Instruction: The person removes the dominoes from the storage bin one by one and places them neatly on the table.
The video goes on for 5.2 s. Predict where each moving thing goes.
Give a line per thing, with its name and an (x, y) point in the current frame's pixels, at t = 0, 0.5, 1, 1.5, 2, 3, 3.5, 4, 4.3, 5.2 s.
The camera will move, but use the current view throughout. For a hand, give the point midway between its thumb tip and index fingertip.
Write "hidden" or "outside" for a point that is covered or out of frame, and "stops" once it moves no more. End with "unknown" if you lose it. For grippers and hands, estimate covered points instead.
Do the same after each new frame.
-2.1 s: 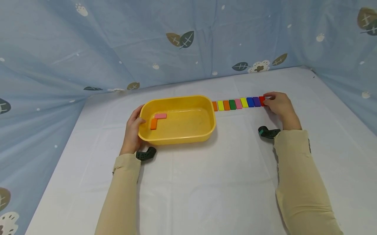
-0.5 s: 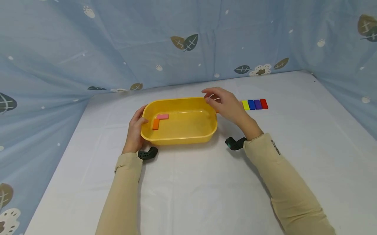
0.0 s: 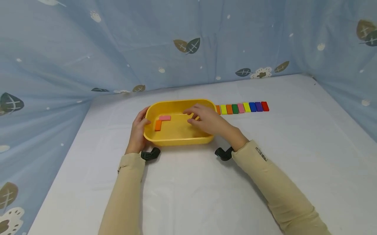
orange domino: (158, 125) (158, 125) (158, 125) (158, 127) (160, 130) (184, 128) (190, 128) (191, 122) (193, 124) (231, 92)
pink domino: (165, 118) (165, 118) (165, 118) (165, 118) (166, 119) (182, 121) stops
right hand: (185, 119) (163, 126) (155, 132) (155, 132) (159, 133) (187, 127) (190, 129) (191, 125) (193, 126) (231, 90)

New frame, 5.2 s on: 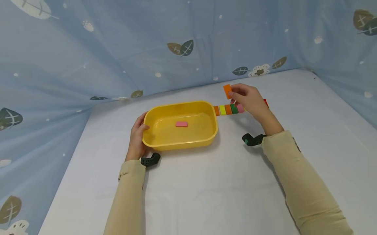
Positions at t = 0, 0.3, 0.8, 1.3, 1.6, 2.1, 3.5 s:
orange domino: (228, 91) (251, 85) (270, 91) (273, 100) (272, 102) stops
right hand: (228, 90) (251, 84) (272, 88) (276, 100) (276, 101) (275, 101) (270, 89)

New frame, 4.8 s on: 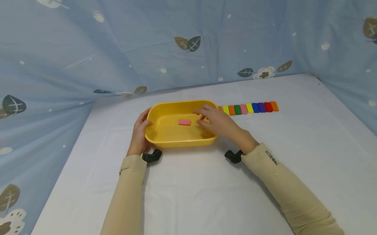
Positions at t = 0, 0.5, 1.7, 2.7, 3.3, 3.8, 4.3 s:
pink domino: (184, 122) (183, 122) (185, 129) (186, 130) (183, 122) (218, 91) (251, 84)
right hand: (194, 117) (179, 124) (185, 135) (181, 129) (180, 122) (216, 88) (251, 79)

